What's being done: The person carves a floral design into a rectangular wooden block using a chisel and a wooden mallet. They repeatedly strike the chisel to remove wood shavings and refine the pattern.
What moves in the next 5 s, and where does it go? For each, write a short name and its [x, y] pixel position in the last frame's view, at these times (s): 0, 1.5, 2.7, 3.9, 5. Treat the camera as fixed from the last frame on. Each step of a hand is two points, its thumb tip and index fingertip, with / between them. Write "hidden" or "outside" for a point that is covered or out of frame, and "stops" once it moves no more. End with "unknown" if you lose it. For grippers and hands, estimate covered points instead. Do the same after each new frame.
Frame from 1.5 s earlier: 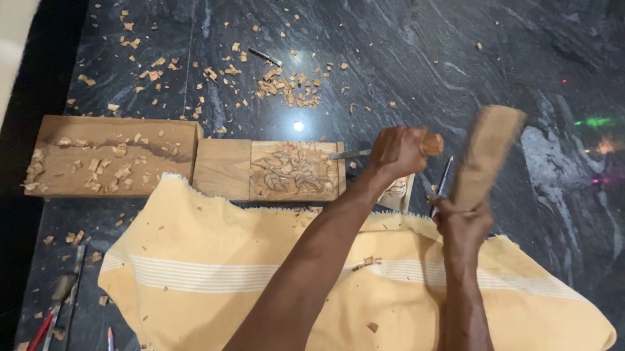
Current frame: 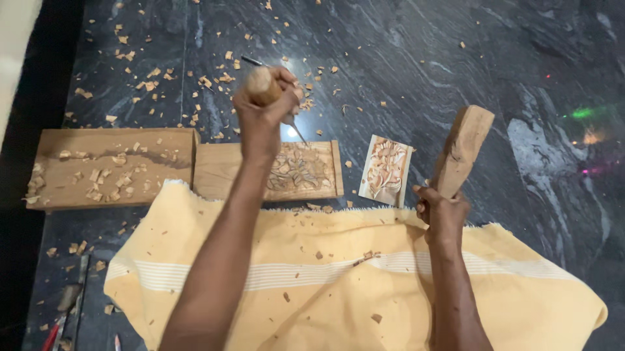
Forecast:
wooden-handled chisel: [276, 104] [321, 134] [307, 108] [308, 110] [310, 127]
wooden mallet: [457, 161] [548, 82] [456, 174] [448, 172] [441, 78]
left hand: [298, 88]/[291, 74] [342, 132]/[344, 132] [327, 94]/[319, 85] [328, 94]/[324, 94] [336, 123]/[333, 121]
right hand: [419, 187]/[430, 184] [459, 142]/[497, 131] [421, 210]/[435, 207] [415, 207]/[431, 203] [396, 119]/[424, 96]

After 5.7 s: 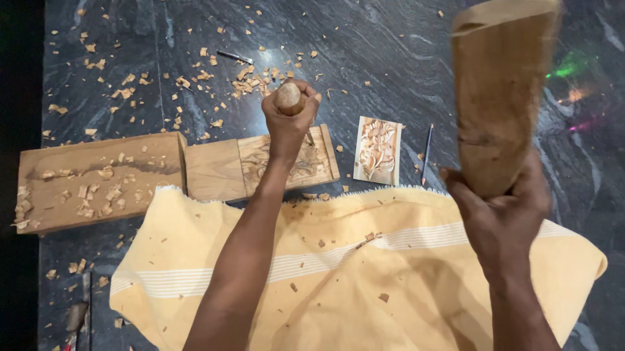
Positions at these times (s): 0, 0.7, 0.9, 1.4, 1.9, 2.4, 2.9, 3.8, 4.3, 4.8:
wooden-handled chisel: [294, 108] [313, 122] [285, 100] [244, 152] [246, 158] [222, 103] [214, 99] [213, 110] [242, 112] [251, 100]
wooden mallet: [499, 107] [351, 113] [419, 109] [366, 167] [363, 178] [358, 181] stops
left hand: [317, 95]/[313, 97] [341, 117]/[337, 102] [304, 94]/[303, 89] [281, 148]/[282, 141] [294, 145]/[287, 142] [246, 81]/[235, 67] [224, 68]/[208, 54] [210, 76]/[211, 74] [241, 74]/[241, 74] [261, 84]/[249, 70]
right hand: [448, 170]/[487, 145] [405, 139]/[412, 129] [413, 164]/[438, 147] [360, 200]/[368, 187] [360, 214]/[362, 199] [349, 208]/[358, 208] [347, 208]/[356, 203] stops

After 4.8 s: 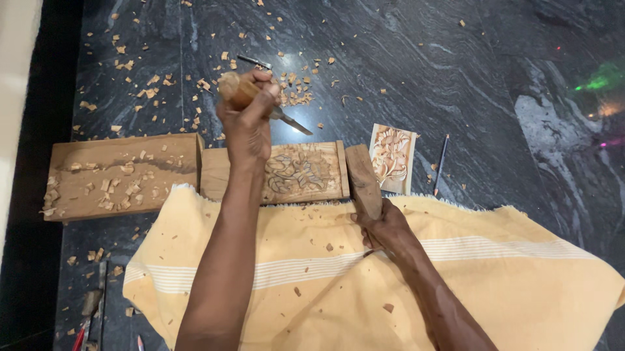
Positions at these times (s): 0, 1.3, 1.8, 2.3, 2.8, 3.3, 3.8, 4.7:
wooden-handled chisel: [262, 104] [291, 132] [294, 132] [313, 142] [315, 143] [301, 137] [313, 141] [286, 122]
wooden mallet: [364, 186] [364, 186] [365, 185] [400, 95] [362, 130] [430, 169] [448, 156] [431, 161]
left hand: [272, 89]/[261, 74] [321, 123]/[310, 116] [323, 126]/[313, 119] [328, 130]/[323, 126] [338, 135]/[331, 133] [332, 130]/[326, 123] [341, 139]/[340, 135] [301, 111]/[287, 90]
right hand: [354, 215]/[362, 209] [353, 217]/[364, 207] [356, 217]/[366, 205] [391, 154]/[421, 134] [399, 157]/[413, 136] [411, 207]/[437, 202] [419, 199]/[453, 192] [415, 207]/[443, 193]

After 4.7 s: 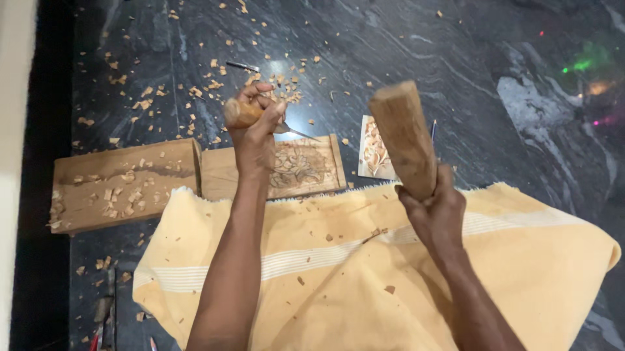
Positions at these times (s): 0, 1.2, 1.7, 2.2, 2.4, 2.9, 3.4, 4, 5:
wooden-handled chisel: [268, 121] [309, 125] [305, 139] [254, 107] [314, 92] [366, 142] [368, 137] [360, 136] [356, 137]
wooden mallet: [408, 144] [426, 124] [328, 123] [396, 168] [410, 162] [478, 158] [534, 154] [429, 130] [435, 134]
left hand: [280, 110]/[265, 92] [334, 126]/[334, 117] [332, 133]/[322, 127] [263, 84]/[246, 73] [346, 80]/[332, 64] [394, 139]/[395, 125] [396, 132]/[396, 116] [390, 130]/[390, 117] [384, 130]/[392, 118]
right hand: [398, 189]/[423, 174] [403, 175]/[435, 160] [375, 140]/[388, 121] [380, 209]/[384, 196] [390, 195]/[394, 194] [444, 185]/[451, 188] [486, 161]/[513, 163] [421, 168]/[438, 156] [410, 171]/[422, 161]

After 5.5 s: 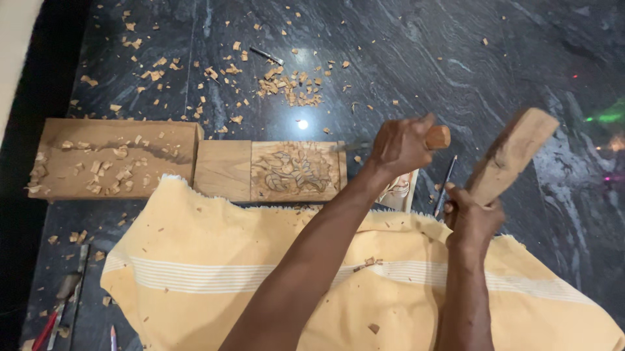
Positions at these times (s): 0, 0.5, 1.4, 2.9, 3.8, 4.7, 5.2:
wooden-handled chisel: [393, 143] [387, 140] [380, 139] [387, 135] [375, 129] [395, 138] [381, 139]
wooden mallet: [502, 164] [574, 195] [533, 160] [536, 142] [443, 134] [552, 155] [573, 183]
left hand: [423, 143]/[429, 128] [419, 142]/[421, 125] [409, 138]/[414, 129] [417, 135]/[420, 123] [402, 125]/[404, 116] [434, 141]/[433, 127] [417, 138]/[418, 124]
right hand: [454, 184]/[468, 186] [527, 179]/[544, 185] [458, 178]/[457, 178] [468, 162]/[482, 163] [451, 156]/[452, 163] [487, 181]/[513, 182] [516, 184]/[536, 190]

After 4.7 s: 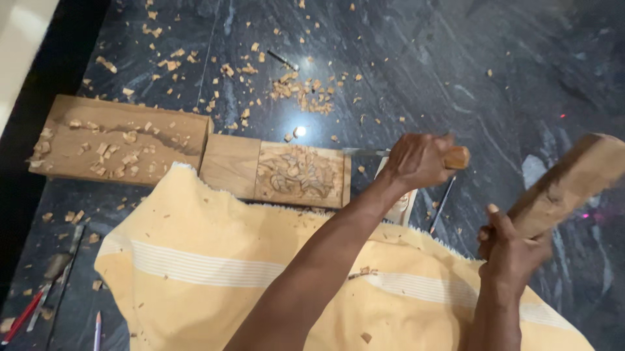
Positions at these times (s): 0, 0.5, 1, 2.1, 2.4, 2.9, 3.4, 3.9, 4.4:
wooden-handled chisel: [406, 155] [392, 155] [394, 153] [390, 150] [389, 152] [386, 154] [383, 152] [375, 138] [387, 148]
wooden mallet: [559, 190] [577, 219] [568, 202] [458, 173] [458, 169] [451, 175] [448, 175] [490, 178] [531, 184]
left hand: [445, 163]/[445, 149] [428, 158]/[430, 144] [424, 154]/[427, 147] [422, 155]/[429, 144] [422, 156]/[424, 149] [418, 157]/[420, 152] [415, 155]/[426, 152] [407, 139]/[416, 142] [417, 151]/[424, 140]
right hand: [494, 208]/[519, 211] [522, 214]/[540, 221] [498, 203]/[502, 205] [436, 208]/[458, 194] [435, 203]/[449, 196] [432, 203]/[441, 201] [420, 203]/[431, 199] [440, 198]/[450, 198] [471, 195]/[485, 201]

